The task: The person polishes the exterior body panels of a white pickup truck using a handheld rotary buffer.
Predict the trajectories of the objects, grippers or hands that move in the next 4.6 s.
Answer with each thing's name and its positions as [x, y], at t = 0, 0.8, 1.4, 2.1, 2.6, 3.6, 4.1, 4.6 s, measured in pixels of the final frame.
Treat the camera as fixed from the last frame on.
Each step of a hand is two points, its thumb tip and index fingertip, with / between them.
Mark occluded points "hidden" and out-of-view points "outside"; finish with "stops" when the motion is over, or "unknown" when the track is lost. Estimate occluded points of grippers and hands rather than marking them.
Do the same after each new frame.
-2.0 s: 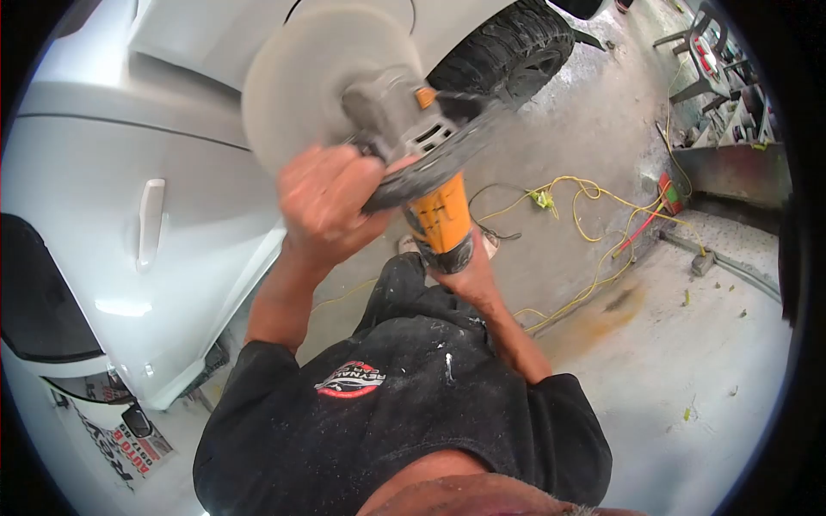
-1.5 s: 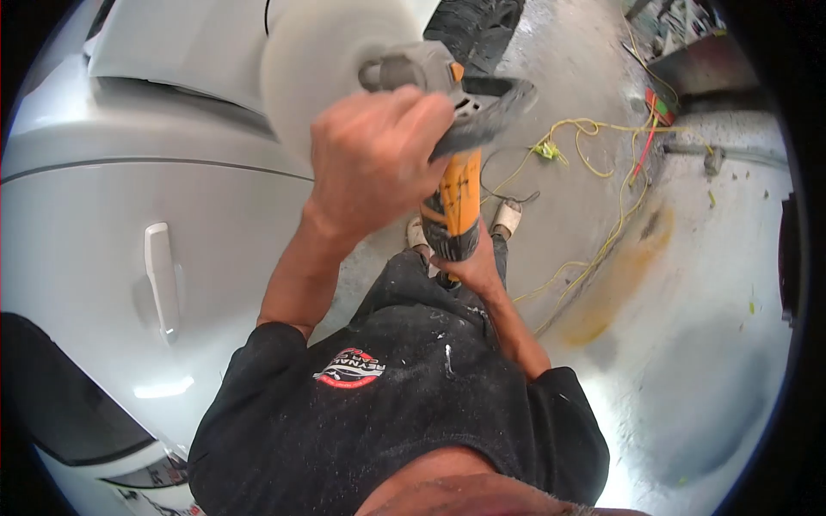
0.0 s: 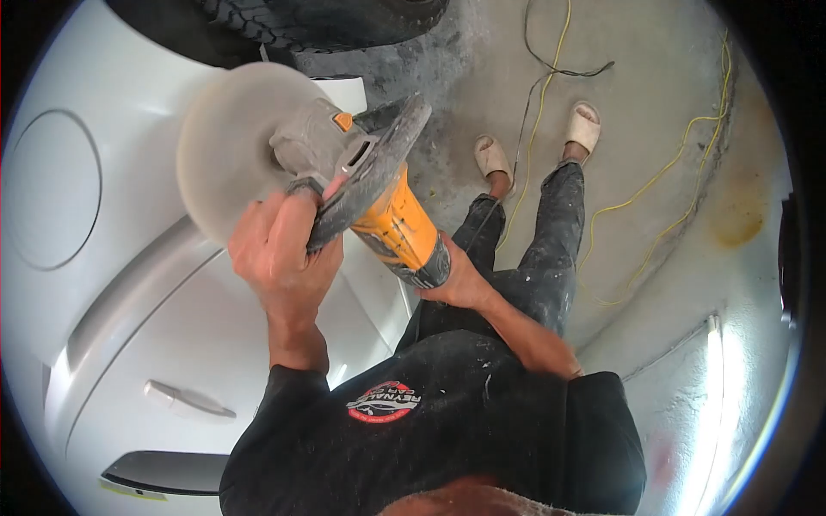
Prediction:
orange rotary buffer with white pad: [355, 178] [383, 189] [375, 204] [384, 201] [390, 213] [293, 176] [300, 169] [44, 96]
left hand: [334, 186]/[312, 215] [370, 184]/[363, 171] [368, 201]/[362, 190] [384, 189]/[378, 179] [398, 174]/[397, 172] [260, 194]/[225, 217] [239, 212]/[202, 223] unknown
right hand: [417, 292]/[420, 236] [414, 293]/[414, 257] [417, 303]/[408, 266] [421, 297]/[415, 278] [414, 303]/[408, 292] [390, 289]/[379, 226] [421, 288]/[412, 214] [296, 271]/[286, 97]

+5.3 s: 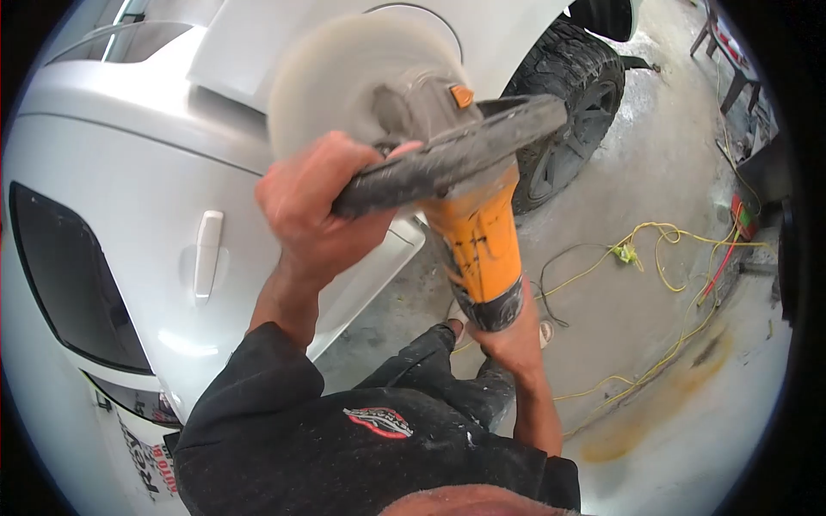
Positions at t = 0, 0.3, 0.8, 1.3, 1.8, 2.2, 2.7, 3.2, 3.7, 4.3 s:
orange rotary buffer with white pad: [449, 165] [379, 213] [330, 164] [323, 98] [360, 174] [491, 85] [480, 139] [537, 106] [517, 156] [525, 194]
left hand: [415, 160]/[377, 171] [314, 230]/[292, 241] [235, 176]/[209, 206] [197, 90]/[177, 113] [262, 202]/[232, 221] [436, 29]/[396, 59] [443, 112]/[419, 130] [512, 54]/[489, 65] [504, 142]/[500, 127] [548, 193]/[540, 190]
right hand: [470, 320]/[499, 264] [438, 343]/[462, 287] [427, 333]/[459, 276] [421, 311]/[465, 247] [437, 331]/[470, 263] [537, 279]/[557, 213] [536, 305]/[550, 241] [550, 274]/[568, 222] [529, 301]/[548, 250] [508, 326]/[526, 280]

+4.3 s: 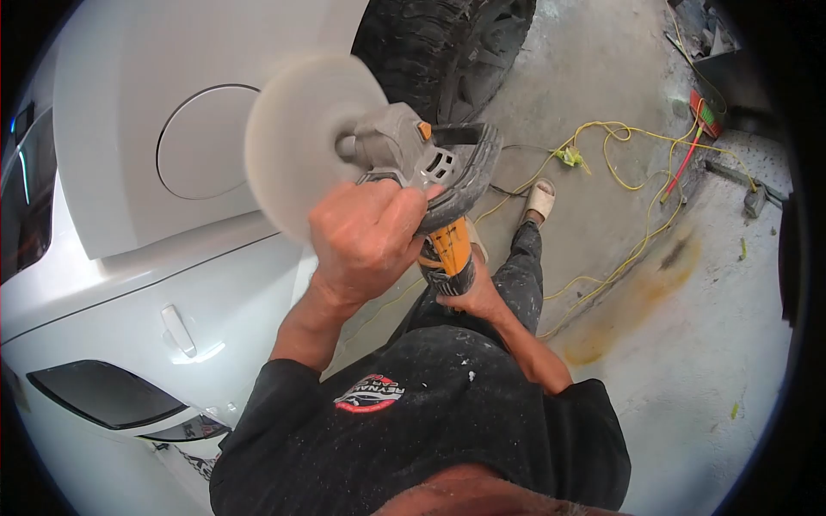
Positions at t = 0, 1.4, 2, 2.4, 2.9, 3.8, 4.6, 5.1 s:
orange rotary buffer with white pad: [413, 174] [415, 183] [386, 219] [337, 222] [335, 227] [314, 207] [310, 267] [319, 141]
left hand: [423, 201]/[406, 213] [419, 211]/[420, 210] [370, 263]/[356, 269] [286, 275]/[272, 300] [273, 287]/[256, 315] [202, 294]/[200, 317] [249, 339]/[240, 355] [186, 212]/[177, 261]
right hand: [436, 300]/[446, 246] [445, 287]/[452, 240] [437, 301]/[444, 253] [418, 306]/[426, 248] [419, 304]/[427, 245] [453, 318]/[483, 242] [445, 338]/[467, 266] [453, 297]/[477, 219]

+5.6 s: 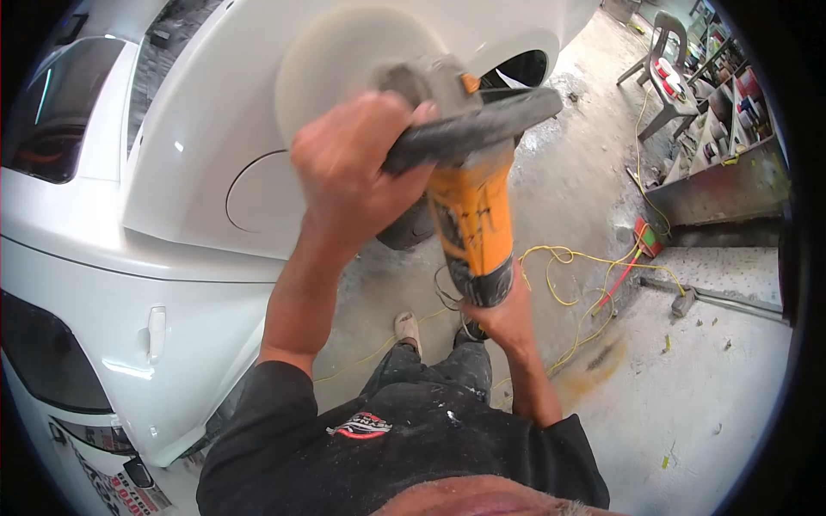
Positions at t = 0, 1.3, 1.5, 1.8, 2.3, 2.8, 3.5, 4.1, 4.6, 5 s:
orange rotary buffer with white pad: [458, 144] [391, 130] [446, 65] [503, 17] [279, 229] [266, 297] [248, 337] [221, 324] [319, 165] [355, 149]
left hand: [433, 117]/[406, 132] [317, 117]/[294, 157] [401, 4]/[377, 26] outside [179, 298]/[175, 336] [195, 366]/[197, 386] [189, 398]/[185, 416] [163, 392]/[162, 414] [206, 194]/[177, 217] [258, 145]/[214, 169]
right hand: [463, 299]/[489, 251] [482, 286]/[491, 218] [503, 250]/[516, 188] [526, 198]/[539, 159] [410, 326]/[423, 252] [398, 364]/[410, 297] [360, 386]/[361, 330] [333, 381]/[332, 322] [415, 310]/[439, 252] [442, 296]/[463, 244]

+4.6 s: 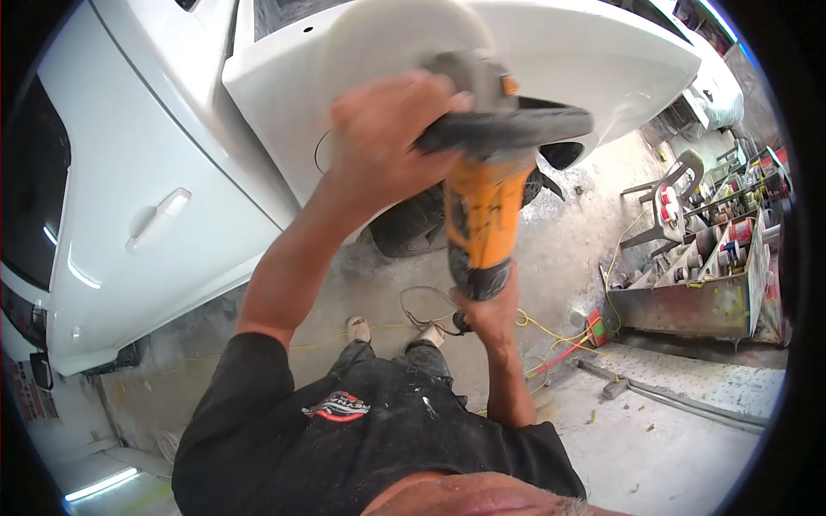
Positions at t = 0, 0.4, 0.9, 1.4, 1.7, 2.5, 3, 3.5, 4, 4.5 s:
orange rotary buffer with white pad: [484, 148] [506, 153] [368, 248] [390, 239] [357, 264] [349, 278] [358, 271] [354, 275] [363, 270] [347, 280]
left hand: [467, 118]/[445, 113] [506, 119]/[483, 110] [311, 267]/[294, 289] [316, 279]/[308, 304] [304, 289]/[302, 303] [299, 298]/[289, 307] [321, 300]/[313, 308] [325, 302]/[321, 310] [325, 288]/[318, 296] [319, 298]/[317, 307]
right hand: [455, 287]/[488, 250] [475, 285]/[501, 254] [411, 332]/[440, 287] [463, 311]/[482, 267] [433, 331]/[440, 286] [400, 335]/[417, 298] [401, 311]/[416, 282] [397, 302]/[409, 277] [402, 297]/[413, 273] [402, 305]/[405, 280]

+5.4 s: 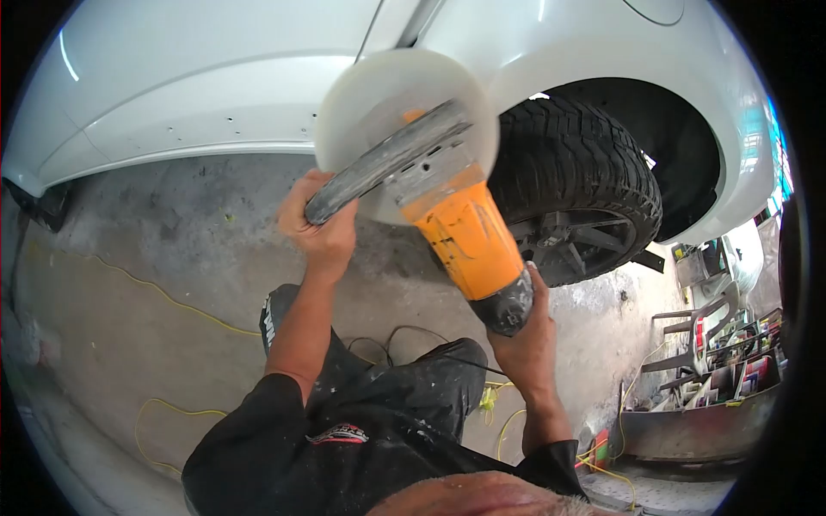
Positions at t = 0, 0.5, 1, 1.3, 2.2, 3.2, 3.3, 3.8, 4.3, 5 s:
orange rotary buffer with white pad: [436, 181] [465, 168] [503, 49] [583, 7] [486, 143] [479, 223] [510, 209] [478, 236] [611, 194] [524, 164]
left hand: [342, 183]/[335, 190] [375, 189]/[363, 196] [397, 84]/[383, 92] outside/[430, 8] [394, 172]/[377, 175] [403, 232]/[392, 231] [442, 213]/[425, 214] [435, 249]/[429, 251] [614, 177]/[600, 184] [459, 154]/[453, 157]
right hand: [494, 321]/[532, 264] [571, 324]/[602, 247] [661, 300]/[696, 185] [705, 293]/[751, 183] [593, 310]/[626, 234] [536, 347]/[572, 293] [539, 338]/[583, 291] [499, 333]/[533, 289] [548, 296]/[601, 274] [513, 302]/[563, 261]

